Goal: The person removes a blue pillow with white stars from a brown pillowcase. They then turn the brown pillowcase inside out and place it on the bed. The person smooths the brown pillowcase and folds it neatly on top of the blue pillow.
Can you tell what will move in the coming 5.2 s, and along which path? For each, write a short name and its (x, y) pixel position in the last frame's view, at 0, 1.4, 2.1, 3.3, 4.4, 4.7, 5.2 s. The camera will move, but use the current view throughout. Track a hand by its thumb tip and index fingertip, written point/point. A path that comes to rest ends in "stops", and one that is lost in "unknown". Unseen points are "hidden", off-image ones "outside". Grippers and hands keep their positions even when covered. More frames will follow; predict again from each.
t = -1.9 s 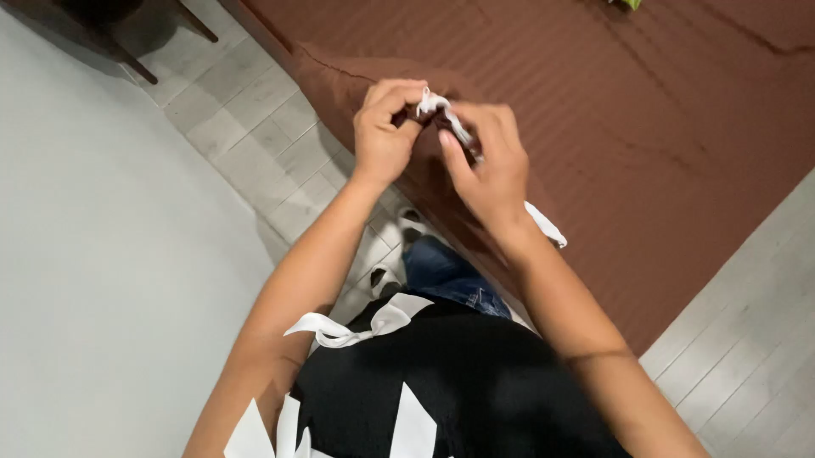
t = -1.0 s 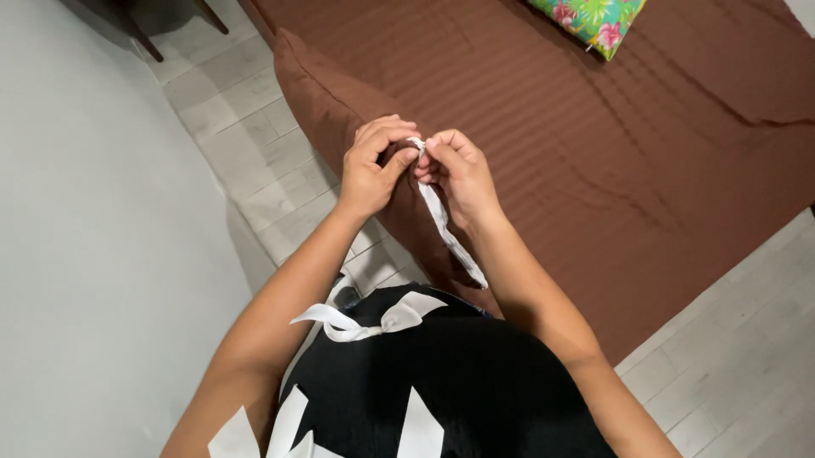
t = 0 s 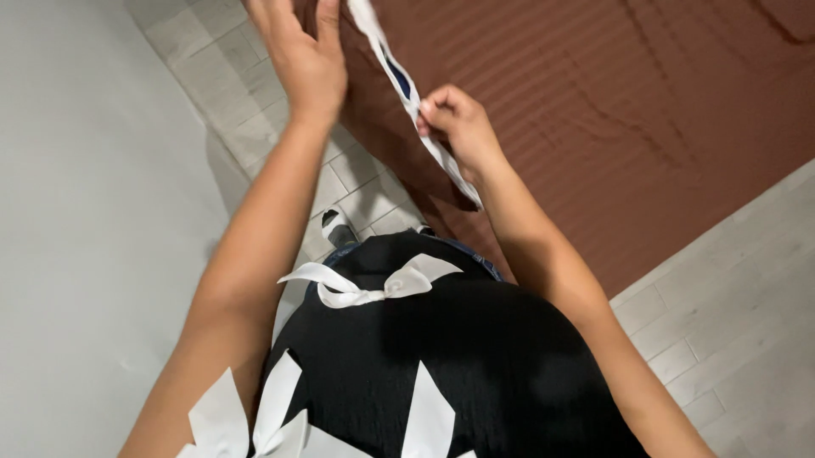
brown pillowcase: (379, 108) (370, 113) (356, 38) (352, 63) (413, 102) (433, 95) (384, 81)
blue pillow with white stars: (400, 81) (395, 98) (426, 92) (387, 135) (437, 182) (474, 178) (454, 169)
left hand: outside (322, 2)/(313, 16) (387, 79)/(381, 77) (352, 33)/(335, 40) (419, 79)/(423, 71) (416, 76)/(423, 57) (409, 133)/(373, 105)
right hand: (424, 105)/(426, 109) (465, 169)/(473, 168) (417, 63)/(486, 12) (411, 161)/(413, 142) (405, 205)/(400, 155) (392, 166)/(397, 143) (402, 137)/(421, 122)

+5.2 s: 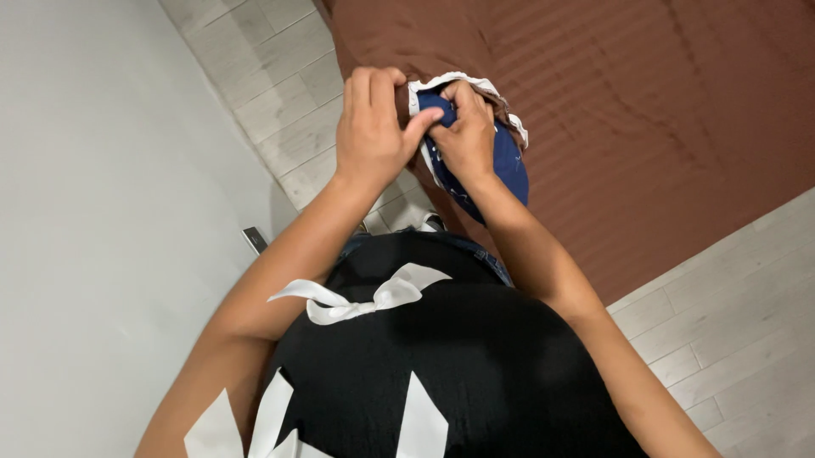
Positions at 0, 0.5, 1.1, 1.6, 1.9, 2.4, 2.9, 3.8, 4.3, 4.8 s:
brown pillowcase: (414, 53) (408, 37) (426, 57) (449, 84) (447, 107) (433, 96) (512, 120) (397, 101) (494, 144) (523, 138)
blue pillow with white stars: (478, 153) (475, 138) (466, 151) (482, 170) (455, 200) (465, 173) (524, 182) (479, 192) (483, 240) (519, 228)
left hand: (435, 111)/(400, 79) (388, 66)/(391, 73) (393, 64)/(377, 77) (440, 83)/(428, 85) (432, 108)/(437, 122) (401, 100)/(405, 116) (517, 145)/(512, 107) (450, 90)/(433, 104) (474, 126)/(482, 147) (510, 172)/(506, 148)
right hand: (426, 116)/(447, 101) (434, 113)/(460, 84) (462, 172)/(471, 160) (443, 217)/(456, 201) (539, 163)/(549, 158) (557, 132)/(580, 108) (528, 183)/(557, 184) (479, 256)/(502, 244) (563, 180)/(548, 188) (573, 138)/(569, 162)

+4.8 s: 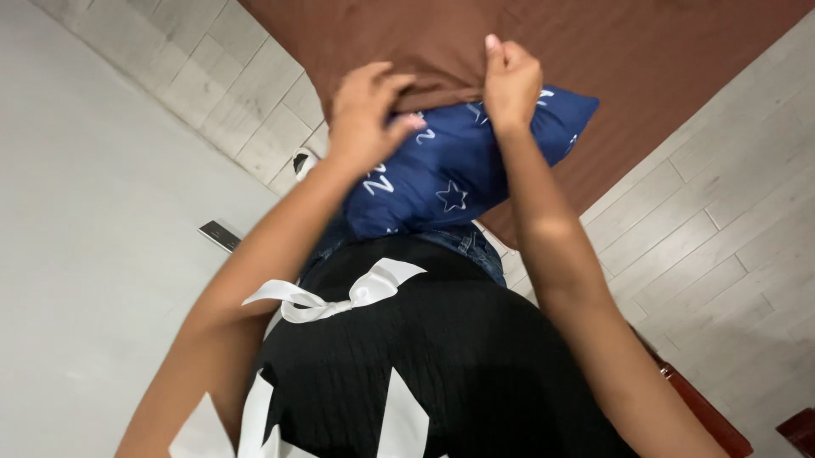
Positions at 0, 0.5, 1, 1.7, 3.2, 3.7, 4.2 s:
brown pillowcase: (427, 57) (391, 23) (362, 14) (364, 21) (398, 68) (378, 21) (294, 52)
blue pillow with white stars: (452, 165) (445, 153) (440, 121) (402, 135) (499, 164) (498, 140) (501, 132)
left hand: (415, 108)/(400, 80) (393, 44)/(408, 39) (373, 73)/(375, 88) outside (359, 114)/(352, 102) (360, 8)/(345, 0) outside
right hand: (492, 37)/(497, 68) (495, 94)/(547, 76) (466, 23)/(499, 24) (380, 156)/(382, 134) (483, 97)/(490, 100) (452, 132)/(488, 150) (438, 170)/(473, 184)

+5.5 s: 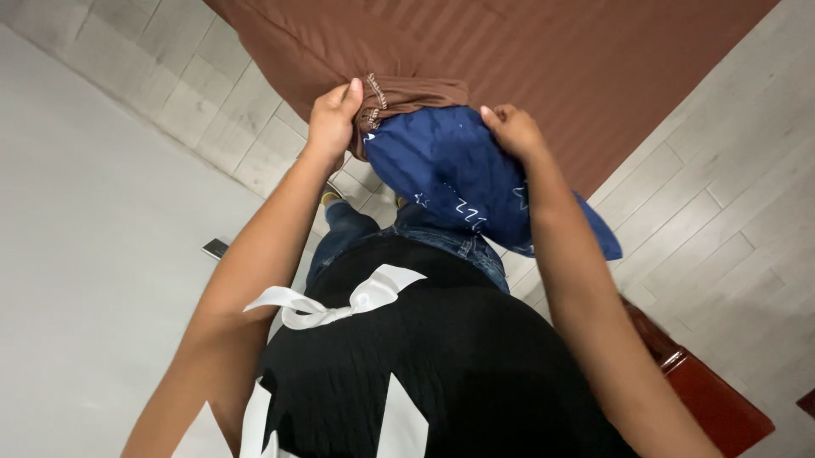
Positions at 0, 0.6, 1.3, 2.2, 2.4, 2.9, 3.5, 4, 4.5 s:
brown pillowcase: (350, 64) (320, 73) (312, 30) (354, 28) (351, 41) (396, 49) (372, 28) (380, 23) (356, 40)
blue pillow with white stars: (471, 178) (461, 178) (498, 142) (500, 120) (493, 135) (507, 176) (452, 151) (451, 165) (515, 174)
left hand: (354, 78)/(371, 88) (354, 130)/(331, 131) (351, 56)/(340, 32) (366, 65)/(389, 62) (365, 77)/(394, 75) (437, 106)/(429, 46) (349, 28)/(359, 21) (309, 75)/(322, 46) (424, 84)/(444, 59)
right hand: (487, 106)/(495, 114) (481, 103)/(478, 118) (477, 129)/(487, 156) (474, 133)/(514, 34) (458, 136)/(473, 79) (425, 125)/(449, 108) (483, 94)/(479, 99) (498, 69)/(497, 68) (458, 96)/(503, 77)

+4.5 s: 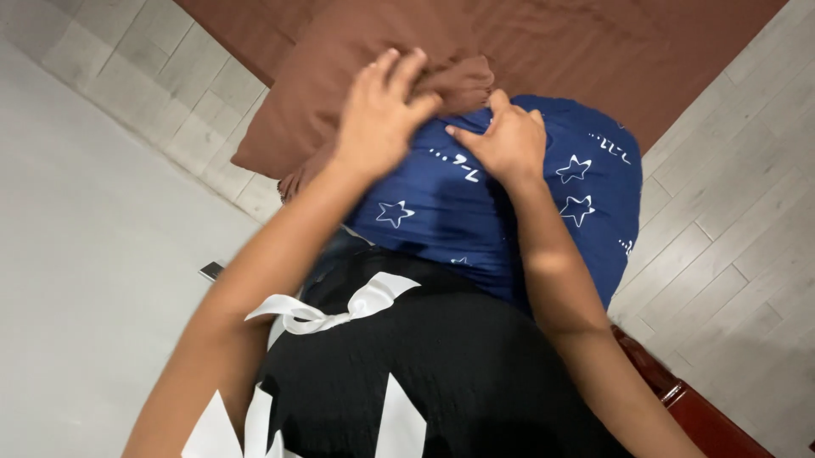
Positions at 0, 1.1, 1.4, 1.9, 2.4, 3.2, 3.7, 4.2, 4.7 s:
brown pillowcase: (357, 83) (353, 77) (378, 79) (381, 94) (383, 74) (360, 77) (339, 94) (332, 88) (229, 51)
blue pillow with white stars: (503, 204) (528, 121) (525, 122) (512, 192) (503, 186) (471, 169) (481, 145) (513, 106) (518, 80)
left hand: (418, 121)/(435, 99) outside/(381, 4) (366, 78)/(385, 79) (362, 90)/(355, 97) (376, 123)/(383, 95) (332, 62)/(360, 63) (276, 51)/(313, 40) (298, 93)/(298, 78) (116, 55)/(125, 23)
right hand: (450, 132)/(490, 116) (470, 148)/(482, 138) (467, 146)/(493, 108) (441, 143)/(447, 126) (456, 161)/(453, 149) (414, 168)/(432, 80) (493, 90)/(490, 65) (560, 41)/(571, 20) (637, 7)/outside

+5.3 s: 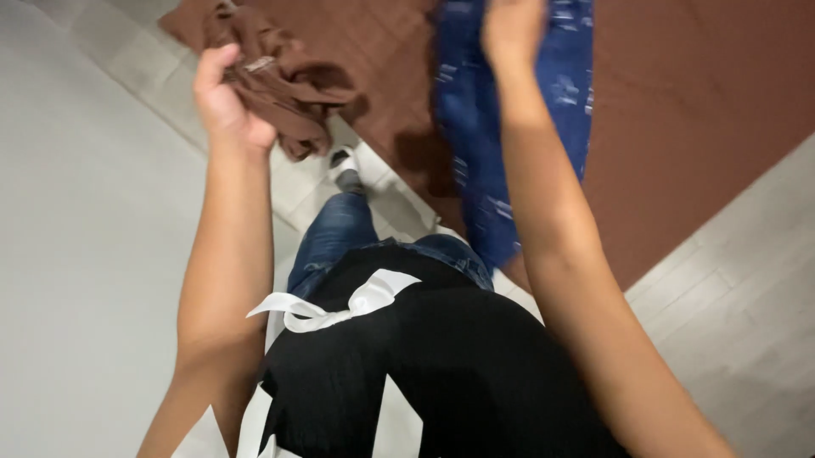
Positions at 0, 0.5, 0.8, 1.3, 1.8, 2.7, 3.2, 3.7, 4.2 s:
brown pillowcase: (280, 83) (320, 13) (379, 53) (431, 80) (435, 96) (416, 88) (453, 58) (441, 89) (451, 106)
blue pillow with white stars: (509, 108) (500, 84) stops
left hand: (229, 51)/(247, 30) outside (348, 8)/outside (411, 46)/(400, 12) (434, 23)/(434, 35) outside (458, 107)/(452, 74) (446, 8)/(467, 12) (428, 76)/(425, 45)
right hand: outside (373, 54)/(374, 28) (445, 69)/(436, 60) (506, 79)/(489, 53) (497, 71)/(466, 54) (423, 135)/(435, 115) (505, 49)/(487, 58) (475, 90)/(477, 74) (547, 107)/(528, 83)

